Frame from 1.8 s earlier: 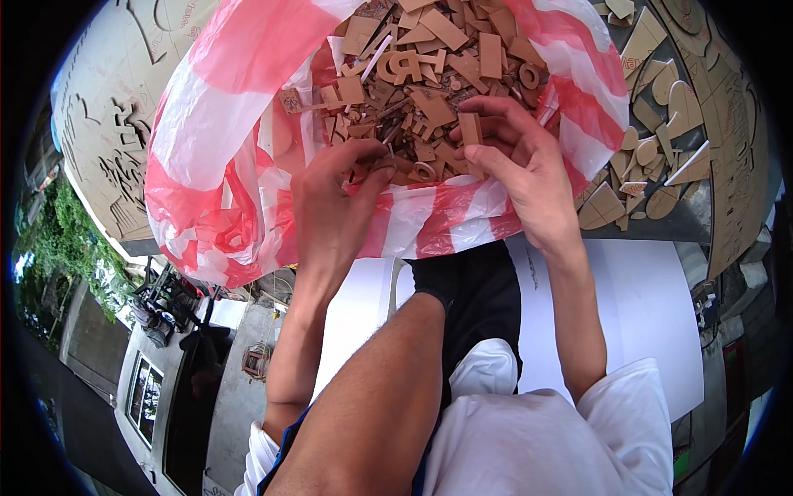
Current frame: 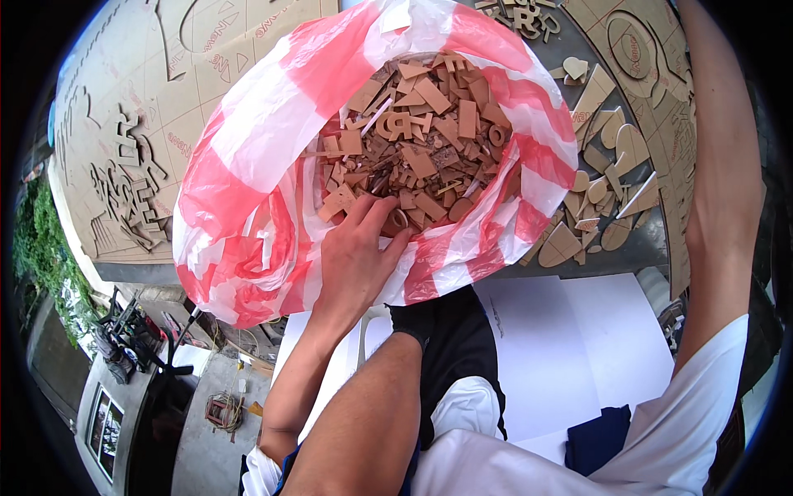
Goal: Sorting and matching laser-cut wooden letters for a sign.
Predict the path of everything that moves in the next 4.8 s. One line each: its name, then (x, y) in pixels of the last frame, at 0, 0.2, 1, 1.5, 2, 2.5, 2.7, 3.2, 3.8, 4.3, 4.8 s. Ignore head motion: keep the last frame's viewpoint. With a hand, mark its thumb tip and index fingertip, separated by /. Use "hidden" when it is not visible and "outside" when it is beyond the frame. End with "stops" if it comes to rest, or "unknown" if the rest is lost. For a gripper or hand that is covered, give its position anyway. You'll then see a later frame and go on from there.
red-and-white striped plastic bag: (372, 161) (372, 161) (372, 161) (372, 161) (372, 161) (372, 161) (372, 161) (372, 161) (401, 147) (390, 165) (390, 165)
left hand: (413, 230)/(403, 204) (415, 236)/(405, 208) (431, 216)/(414, 183) (411, 140)/(396, 116) (448, 169)/(437, 142) (452, 163)/(444, 144) (479, 196)/(474, 171) (445, 100)/(438, 74) (422, 149)/(445, 108) (411, 172)/(419, 137) (398, 211)/(402, 190)

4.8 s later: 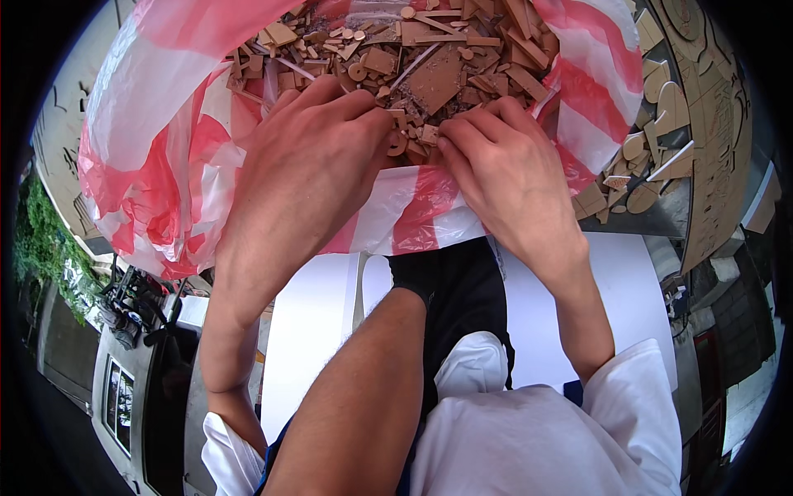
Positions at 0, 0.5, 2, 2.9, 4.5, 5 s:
left hand: (371, 148)/(377, 122) (425, 53)/(409, 6) (429, 126)/(439, 93) (431, 94)/(439, 93) (425, 151)/(411, 85) (338, 112)/(280, 31)
right hand: (451, 152)/(455, 137) (478, 97)/(479, 64) unknown

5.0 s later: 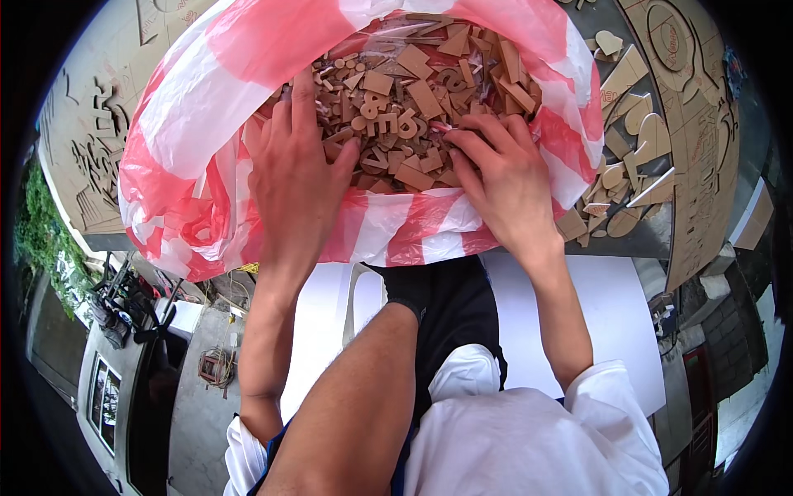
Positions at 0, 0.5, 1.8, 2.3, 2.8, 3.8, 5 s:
narrow brown wooden strip: hidden hidden (473, 135) (457, 194) (473, 201) hidden hidden
left hand: (352, 142)/(307, 65) (370, 153)/(393, 113) (402, 138)/(398, 114) (386, 150)/(388, 118) (468, 207)/(466, 168) (706, 166)/(706, 162) (700, 162)/(708, 150)
right hand: (465, 158)/(459, 137) (432, 159)/(441, 142) (484, 148)/(480, 124) (467, 210)/(471, 188) (501, 216)/(524, 177) (651, 235)/(638, 249) (651, 239)/(637, 253)

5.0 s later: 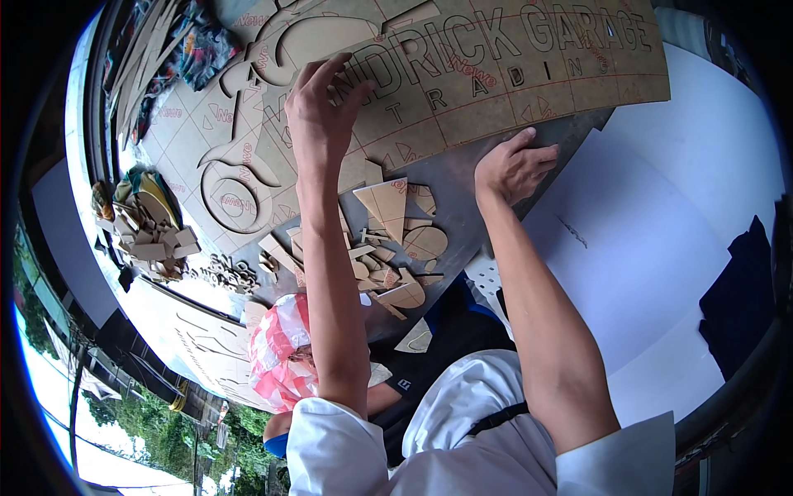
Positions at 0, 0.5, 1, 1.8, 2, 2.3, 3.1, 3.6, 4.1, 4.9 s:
left hand: (367, 80)/(348, 54) (372, 82)/(349, 45) (110, 377)/(92, 355) (307, 348)/(301, 338) (321, 339)/(301, 333) (347, 336)/(322, 332) (329, 348)/(312, 340) (378, 330)/(324, 326) (358, 346)/(333, 342) (358, 348)/(349, 343)
right hand: (531, 129)/(554, 146) (528, 129)/(554, 147) (546, 116)/(562, 138) (555, 83)/(571, 96) (559, 82)/(573, 92) (566, 75)/(577, 84) (556, 80)/(559, 87) (579, 63)/(571, 66) (576, 71)/(575, 75) (570, 69)/(569, 74)

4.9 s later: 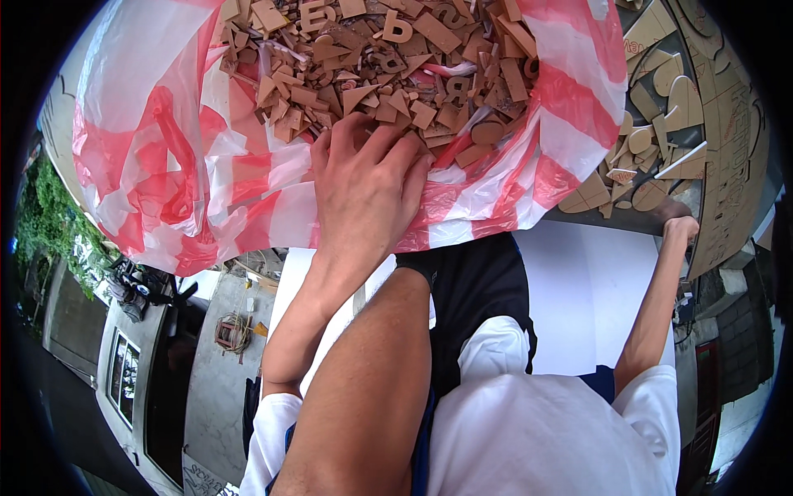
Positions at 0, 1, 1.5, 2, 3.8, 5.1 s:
red-and-white striped plastic bag: (347, 105) (347, 105) (348, 119) (354, 123) (440, 78) (440, 78)
left hand: (418, 165)/(415, 141) (382, 182)/(383, 166) (357, 183)/(359, 162) (398, 181)/(391, 166) (369, 164)/(386, 119) (346, 111)/(337, 99)

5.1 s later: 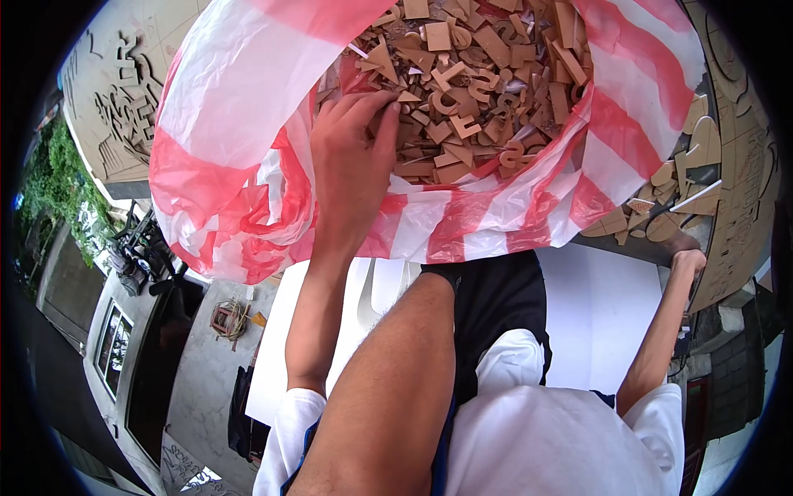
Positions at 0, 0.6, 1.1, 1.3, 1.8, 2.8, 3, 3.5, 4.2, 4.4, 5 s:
small thin wooden letter piece: hidden (481, 169) (591, 189) (623, 245) (719, 226) (736, 218) (740, 212) (743, 196) (731, 240) (737, 231) (742, 156)
left hand: (396, 108)/(388, 95) (486, 135)/(475, 148) (610, 172)/(614, 149) (648, 233)/(639, 213) (723, 226)/(719, 229) (739, 224)/(739, 209) (747, 211)/(742, 204) (747, 198)/(743, 193) (733, 242)/(729, 238) (737, 237)/(729, 234) (736, 170)/(745, 151)
right hand: (697, 259)/(686, 256) (698, 253)/(678, 263) (694, 243)/(680, 262) (691, 257)/(676, 253) (682, 256)/(669, 243) (679, 262)/(663, 253) (679, 261)/(663, 250) (680, 263)/(664, 252) (679, 262)/(664, 251) (681, 265)/(664, 252) (683, 268)/(665, 254)

